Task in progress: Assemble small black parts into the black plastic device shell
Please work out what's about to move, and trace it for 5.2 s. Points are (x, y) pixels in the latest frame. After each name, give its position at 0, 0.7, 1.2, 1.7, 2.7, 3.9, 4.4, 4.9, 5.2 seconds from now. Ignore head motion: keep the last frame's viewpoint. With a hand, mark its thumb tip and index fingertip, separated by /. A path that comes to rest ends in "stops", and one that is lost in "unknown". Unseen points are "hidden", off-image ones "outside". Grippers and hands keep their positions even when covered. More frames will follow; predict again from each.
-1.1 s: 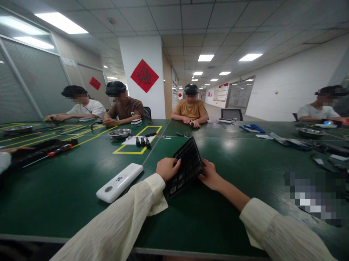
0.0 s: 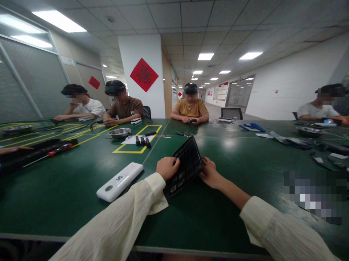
black tablet: (184, 166) (184, 166) (184, 166) (183, 166) (183, 166) (186, 171) (187, 179) (187, 181) (183, 181)
small black plastic device shell: hidden hidden hidden hidden hidden (204, 158) (198, 160) (190, 163) (183, 163)
right hand: (195, 170)/(192, 166) (194, 173)/(191, 165) (193, 177)/(192, 166) (192, 178)/(193, 167) (192, 180)/(194, 168) (201, 160)/(201, 152) (195, 164)/(194, 156) (191, 169)/(186, 156) (184, 187)/(180, 166)

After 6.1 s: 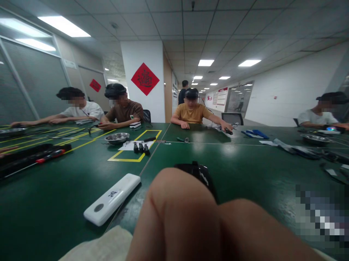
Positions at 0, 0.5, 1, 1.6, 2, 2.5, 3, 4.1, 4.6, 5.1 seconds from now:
black tablet: hidden hidden (218, 179) (258, 171) (276, 174) (277, 172) stops
small black plastic device shell: hidden hidden (217, 163) (256, 156) (274, 157) stops
dark smartphone: (326, 217) (326, 217) (326, 217) (326, 217) (326, 217) (326, 217) (326, 217) hidden (336, 213) (320, 203)

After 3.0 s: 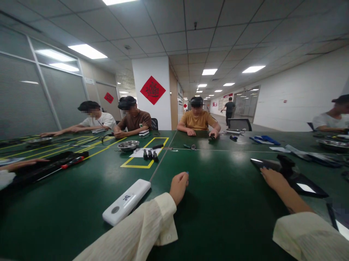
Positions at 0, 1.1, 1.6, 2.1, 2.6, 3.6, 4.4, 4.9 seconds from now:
dark smartphone: (341, 225) hidden outside (343, 215) (329, 206) stops
left hand: (187, 173)/(186, 183) (195, 177)/(191, 188) stops

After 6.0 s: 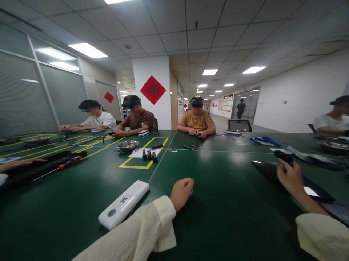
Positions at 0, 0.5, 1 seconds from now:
small black plastic device shell: (284, 157) (203, 172) (194, 189)
left hand: (193, 180)/(191, 192) (184, 172)/(184, 172) (192, 178)/(193, 178)
right hand: (279, 164)/(278, 160) (217, 186)/(205, 181) (213, 201)/(200, 204)

